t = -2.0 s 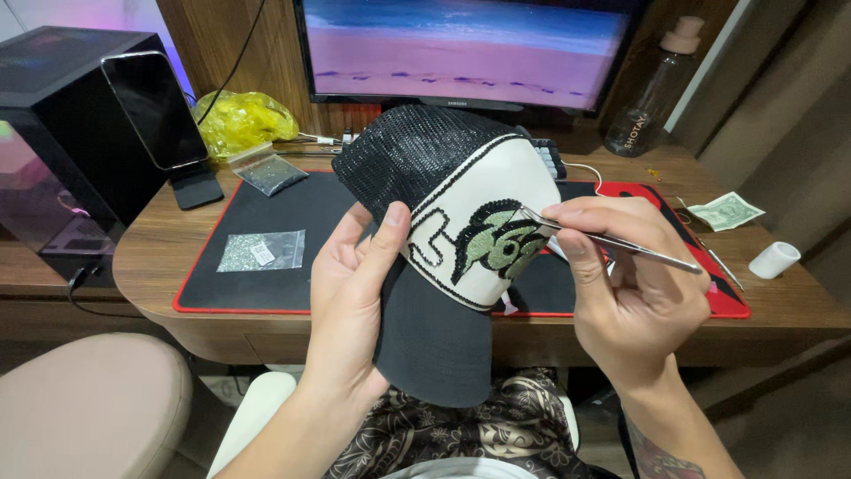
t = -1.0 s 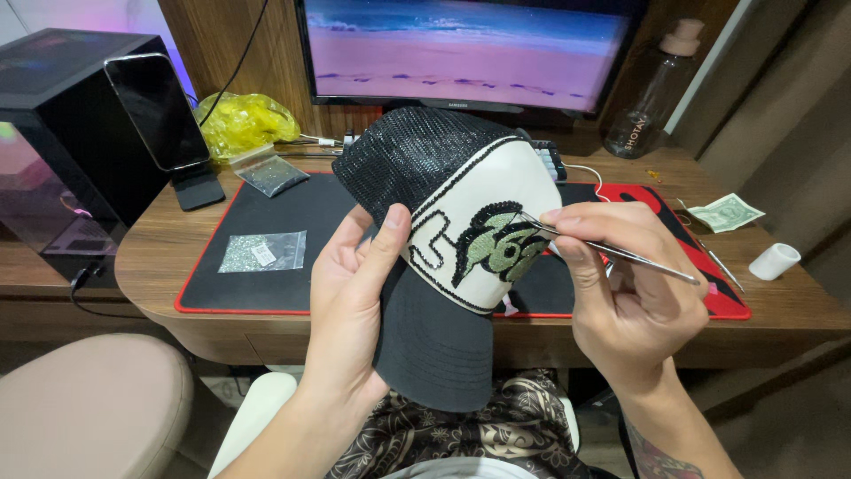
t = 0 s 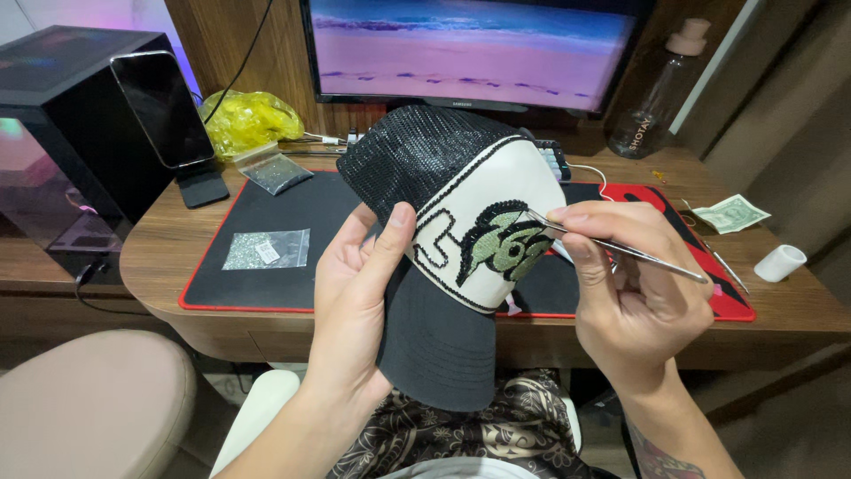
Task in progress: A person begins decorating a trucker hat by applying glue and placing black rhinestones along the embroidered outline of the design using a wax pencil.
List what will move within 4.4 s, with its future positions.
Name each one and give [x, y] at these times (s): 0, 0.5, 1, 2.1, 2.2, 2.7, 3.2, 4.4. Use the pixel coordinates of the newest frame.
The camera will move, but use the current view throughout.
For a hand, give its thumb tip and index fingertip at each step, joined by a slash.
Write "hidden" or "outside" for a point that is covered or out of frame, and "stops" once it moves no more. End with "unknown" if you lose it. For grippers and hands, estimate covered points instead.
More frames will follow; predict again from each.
black and white trucker hat: [448, 247] [449, 247] [448, 248] [449, 248] [449, 248] [447, 249] [439, 237] [314, 172]
curved metal tweezers: [614, 247] [617, 247] [610, 243] [606, 243] [606, 243] [604, 239] [638, 223] [509, 204]
left hand: [405, 213]/[409, 181] [404, 211]/[408, 181] [406, 211]/[409, 182] [405, 212]/[408, 182] [406, 212]/[404, 189] [403, 211]/[406, 185] [387, 198]/[381, 198] [254, 145]/[264, 134]
right hand: [575, 231]/[577, 228] [576, 235]/[582, 228] [573, 230]/[577, 226] [571, 227]/[574, 225] [569, 225]/[573, 225] [569, 226]/[568, 224] [604, 212]/[598, 203] [506, 218]/[497, 237]

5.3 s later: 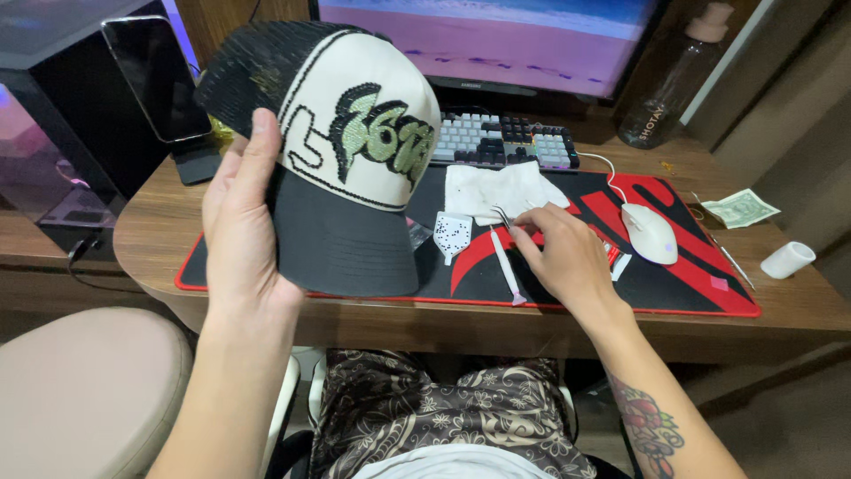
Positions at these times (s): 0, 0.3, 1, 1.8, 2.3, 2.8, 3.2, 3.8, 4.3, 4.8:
black and white trucker hat: [330, 150] [339, 154] [360, 164] [348, 168] [352, 172] [352, 171] [353, 170] [357, 168] [364, 172] [389, 190]
glue tube: [612, 257] [571, 222] [563, 209] [579, 194] [585, 184] [593, 174] [605, 194] [628, 244] [587, 258] [607, 284]
left hand: [266, 118]/[278, 99] [275, 120]/[287, 115] [302, 130]/[311, 119] [301, 128]/[304, 133] [307, 121]/[311, 122] [309, 120]/[312, 123] [311, 120]/[315, 123] [312, 120]/[316, 124] [303, 131]/[318, 115] [333, 149]/[337, 134]
right hand: [516, 231]/[517, 229] [546, 231]/[568, 207] [544, 216]/[548, 189] [552, 214]/[534, 197] [572, 203]/[557, 179] [575, 195]/[561, 166] [556, 219]/[549, 170] [558, 276]/[545, 203] [601, 273]/[602, 148] [608, 335]/[612, 196]

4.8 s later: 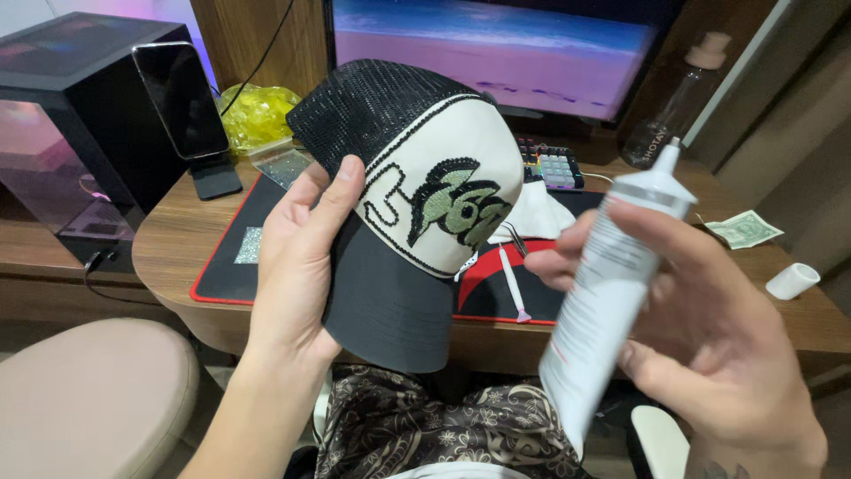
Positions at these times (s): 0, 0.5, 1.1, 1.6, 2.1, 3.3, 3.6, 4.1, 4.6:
black and white trucker hat: [406, 206] [425, 219] [502, 293] [500, 291] [508, 294] stops
glue tube: [612, 293] [849, 259] [805, 283] [809, 278] [793, 311] [781, 290] stops
left hand: [356, 168]/[358, 154] [378, 180]/[384, 166] [450, 233]/[482, 236] [454, 236]/[475, 220] [462, 242]/[484, 214] [467, 247]/[479, 213] stops
right hand: [614, 346]/[616, 215] outside/[758, 354] [761, 271]/[689, 241] [775, 268]/[688, 249] [712, 288]/[708, 248] [666, 259]/[659, 247] stops

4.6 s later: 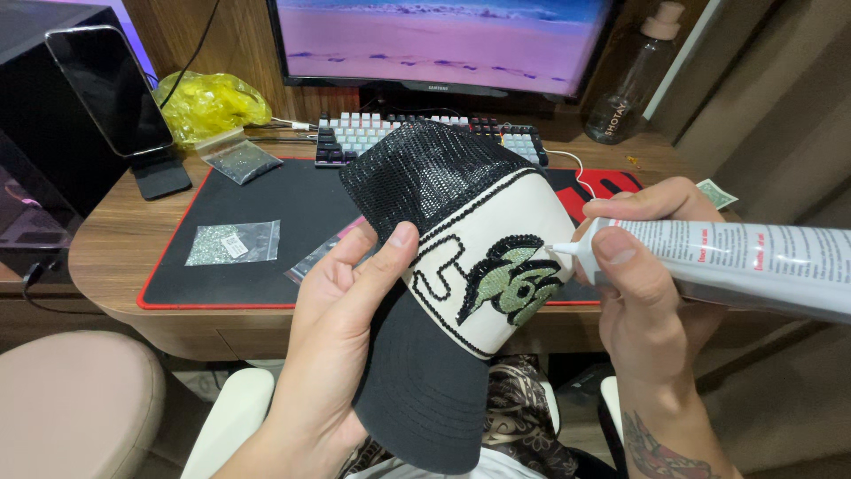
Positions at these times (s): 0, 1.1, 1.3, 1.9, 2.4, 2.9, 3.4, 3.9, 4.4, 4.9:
black and white trucker hat: [453, 285] [459, 284] [457, 283] [456, 282] [455, 281] [440, 260] [306, 181] [307, 181] [299, 175] [286, 170]
glue tube: [725, 263] [725, 273] [718, 278] [710, 276] [704, 275] [757, 222] [583, 185] [545, 214] [512, 216] [512, 216]
white wax pencil with pink end: hidden hidden hidden hidden hidden hidden [477, 265] [477, 265] [477, 265] [472, 210]
left hand: [410, 233]/[423, 198] [410, 231]/[429, 213] [412, 231]/[425, 206] [408, 230]/[416, 207] [411, 230]/[422, 200] [388, 209]/[364, 245] [240, 141]/[256, 128] [246, 145]/[264, 141] [232, 139]/[254, 127] [214, 134]/[232, 121]
right hand: [606, 234]/[605, 221] [631, 241]/[619, 219] [618, 236]/[623, 219] [617, 235]/[614, 216] [609, 235]/[611, 220] [841, 206]/[725, 183] [525, 171]/[552, 169] [546, 213]/[538, 187] [477, 235]/[489, 235] [476, 212]/[463, 173]

